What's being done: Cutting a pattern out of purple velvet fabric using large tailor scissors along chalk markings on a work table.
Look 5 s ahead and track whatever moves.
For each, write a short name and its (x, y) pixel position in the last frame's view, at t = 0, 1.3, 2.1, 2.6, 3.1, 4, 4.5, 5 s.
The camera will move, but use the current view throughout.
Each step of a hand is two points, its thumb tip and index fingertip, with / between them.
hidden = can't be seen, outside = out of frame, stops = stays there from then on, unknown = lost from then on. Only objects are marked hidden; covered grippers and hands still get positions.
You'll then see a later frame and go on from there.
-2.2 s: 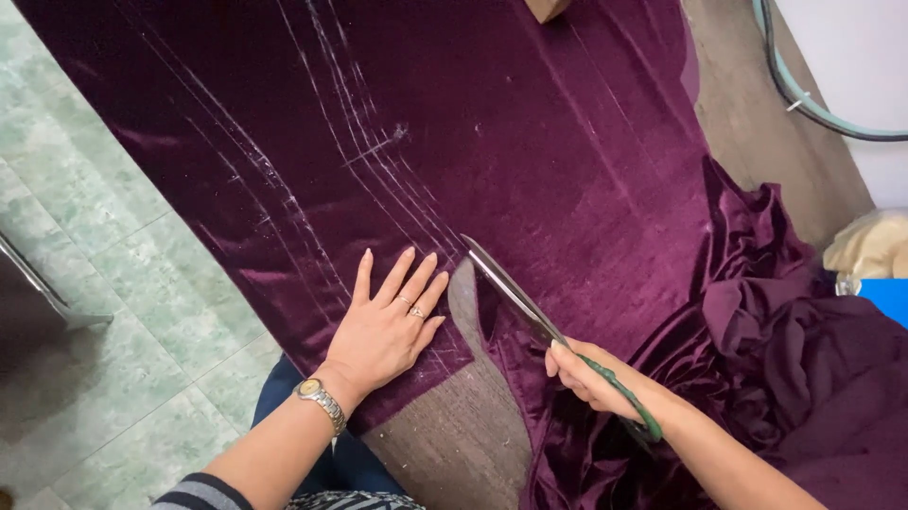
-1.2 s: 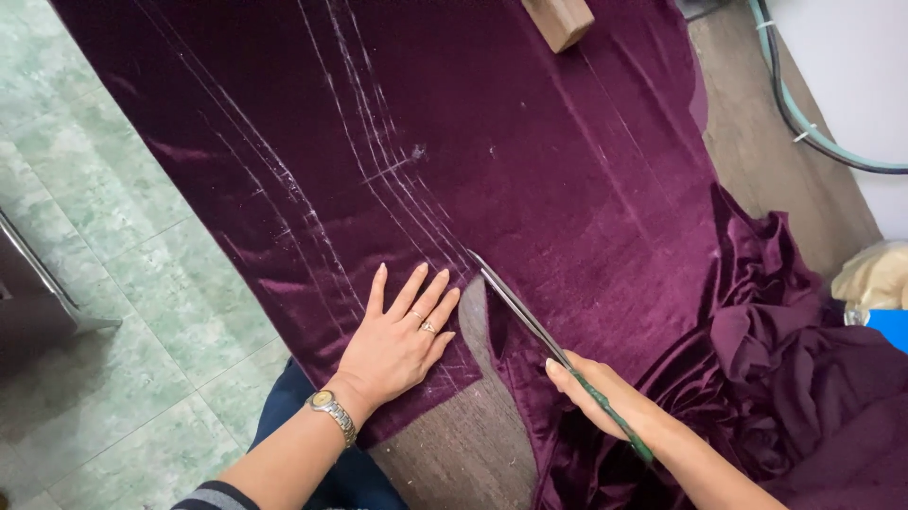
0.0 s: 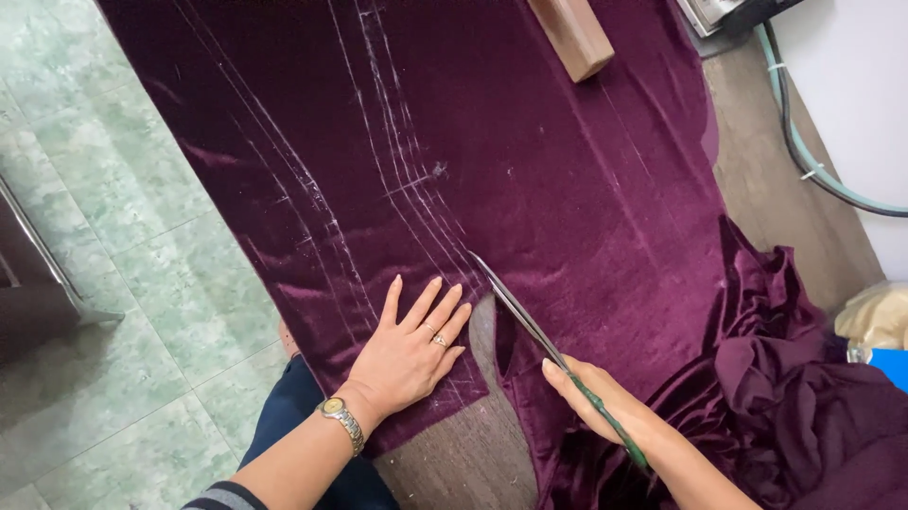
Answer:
large tailor scissors with green handles: (556, 357) (544, 335) (523, 315) (503, 296) (495, 294) (509, 319) (548, 471) (620, 470)
left hand: (463, 352)/(473, 305) (461, 353)/(468, 307) (459, 353)/(465, 305) (458, 351)/(464, 306) (456, 351)/(462, 305) (438, 332)/(440, 281) (394, 347)/(383, 284) (460, 483)/(473, 439)
right hand: (542, 365)/(569, 389) (529, 343)/(558, 367) (504, 317)/(542, 341) (485, 296)/(503, 326) (479, 294)/(509, 334) (497, 324)/(503, 359) (534, 492)/(559, 507) (626, 494)/outside

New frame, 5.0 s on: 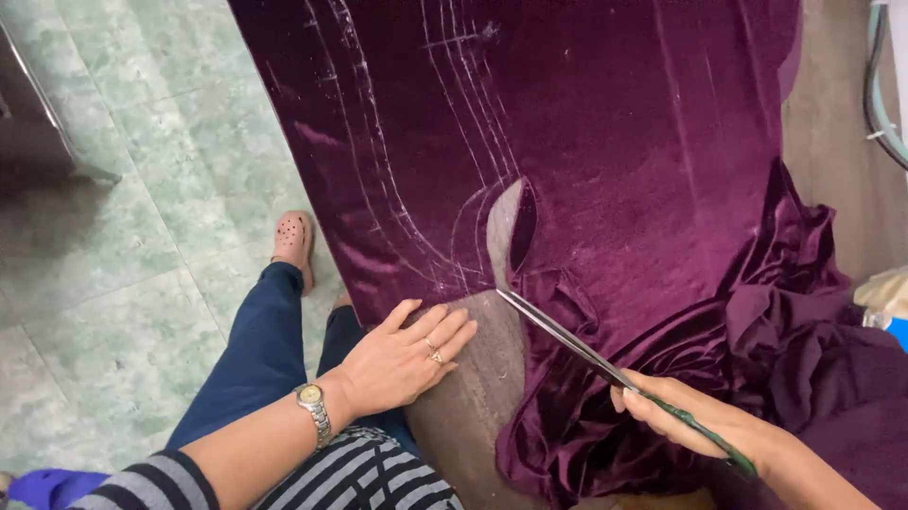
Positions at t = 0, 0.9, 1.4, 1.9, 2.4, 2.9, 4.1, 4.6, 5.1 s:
large tailor scissors with green handles: (619, 377) (618, 333) (609, 320) (608, 317) (608, 314) (598, 318) (582, 322) (580, 335) (577, 339)
left hand: (452, 363)/(474, 324) (470, 363)/(474, 314) (469, 362)/(473, 315) (470, 361)/(473, 314) (469, 363)/(471, 316) (469, 364)/(472, 316) (467, 365)/(470, 317) (442, 357)/(448, 308) (397, 333)/(408, 294)
right hand: (621, 398)/(619, 422) (619, 351)/(630, 369) (609, 340)/(629, 349) (608, 336)/(626, 343) (606, 333)/(635, 339) (595, 338)/(622, 339) (580, 342)/(609, 346) (575, 354)/(602, 362) (570, 358)/(597, 369)

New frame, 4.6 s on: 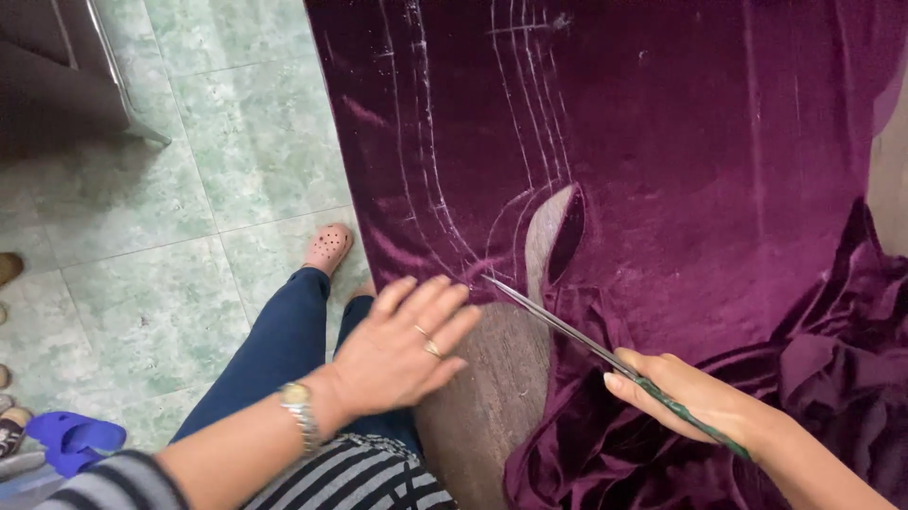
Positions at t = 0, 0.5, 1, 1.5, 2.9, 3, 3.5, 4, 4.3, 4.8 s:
large tailor scissors with green handles: (614, 363) (612, 366) (609, 369) (598, 363) (570, 365) (569, 365) (569, 376) (542, 364) (536, 364) (531, 364)
left hand: (462, 364)/(476, 311) (418, 330)/(436, 291) (414, 334)/(432, 296) (413, 330)/(431, 296) (408, 331)/(429, 292) (407, 330)/(426, 293) (404, 332)/(425, 293) (403, 335)/(425, 293) (402, 337)/(423, 294) (369, 252)/(390, 211)
right hand: (607, 382)/(636, 396) (601, 386)/(630, 403) (599, 392)/(626, 412) (585, 382)/(615, 400) (558, 384)/(584, 406) (556, 384)/(583, 404) (556, 392)/(572, 415) (529, 377)/(553, 403) (523, 378)/(545, 406) (518, 376)/(540, 406)

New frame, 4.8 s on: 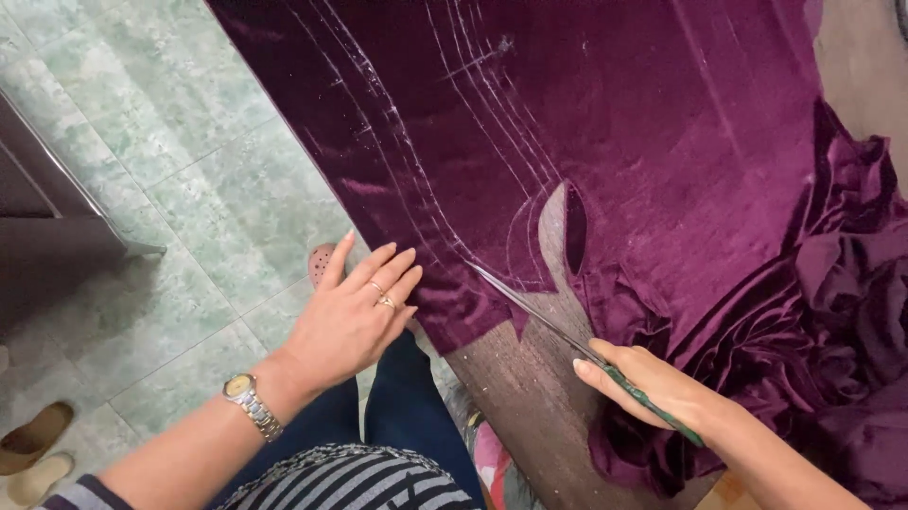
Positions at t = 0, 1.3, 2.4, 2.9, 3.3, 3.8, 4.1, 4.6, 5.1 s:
large tailor scissors with green handles: (585, 351) (563, 349) (534, 340) (529, 349) (511, 332) (502, 339) (502, 340) (503, 343) (497, 331)
left hand: (416, 309)/(421, 268) (409, 310)/(416, 268) (402, 312)/(412, 268) (364, 238)/(374, 196) (349, 211)/(359, 176) (342, 213)/(357, 173) (340, 215)/(356, 173) (341, 216)/(360, 177) (342, 216)/(363, 177)
right hand: (577, 366)/(605, 384) (554, 362)/(581, 384) (522, 352)/(552, 378) (516, 362)/(537, 393) (496, 341)/(525, 368) (487, 350)/(510, 380) (490, 362)/(504, 340) (487, 355)/(512, 338) (489, 328)/(497, 368)

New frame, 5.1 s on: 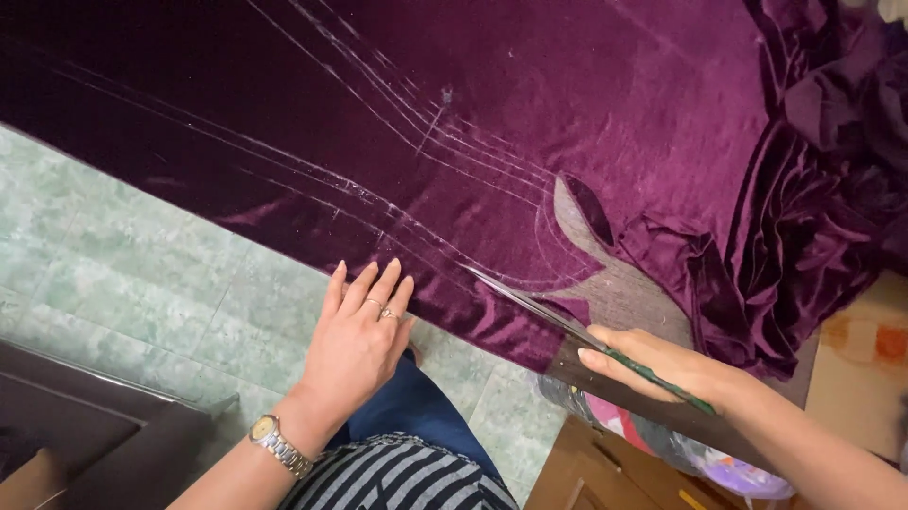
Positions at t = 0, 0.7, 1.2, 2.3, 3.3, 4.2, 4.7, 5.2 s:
large tailor scissors with green handles: (587, 339) (578, 332) (563, 324) (529, 307) (513, 295) (502, 277) (483, 255) (482, 254)
left hand: (412, 321)/(409, 280) (419, 314)/(414, 274) (416, 316)/(410, 277) (345, 277)/(349, 243) (343, 270)/(345, 235) (340, 266)/(344, 229) stops
right hand: (582, 342)/(604, 367) (566, 344)/(609, 356) (553, 338)/(587, 355) (517, 316)/(553, 345) (500, 303)/(536, 326) (488, 290)/(530, 301) (471, 269)/(508, 278) (471, 269)/(510, 278)

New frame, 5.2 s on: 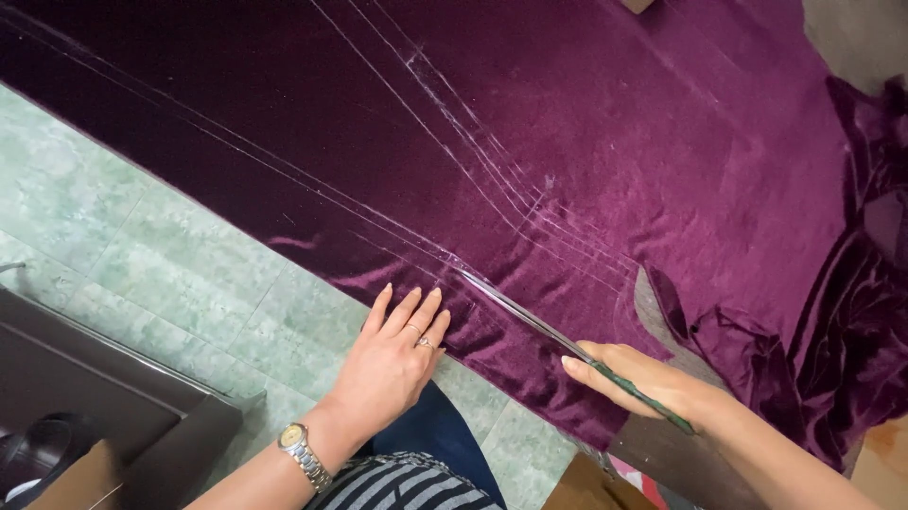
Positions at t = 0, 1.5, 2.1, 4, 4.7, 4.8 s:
large tailor scissors with green handles: (576, 350) (540, 314) (522, 304) (507, 291) (487, 286) (486, 286)
left hand: (444, 350)/(447, 312) (375, 308)/(373, 275) (353, 303)/(349, 267) (457, 410)/(470, 386) (316, 292)/(306, 243) (315, 293)/(307, 244)
right hand: (565, 365)/(601, 378) (528, 323)/(559, 345) (511, 318)/(548, 330) (500, 312)/(530, 315) (475, 304)/(506, 315) (474, 303)/(507, 313)

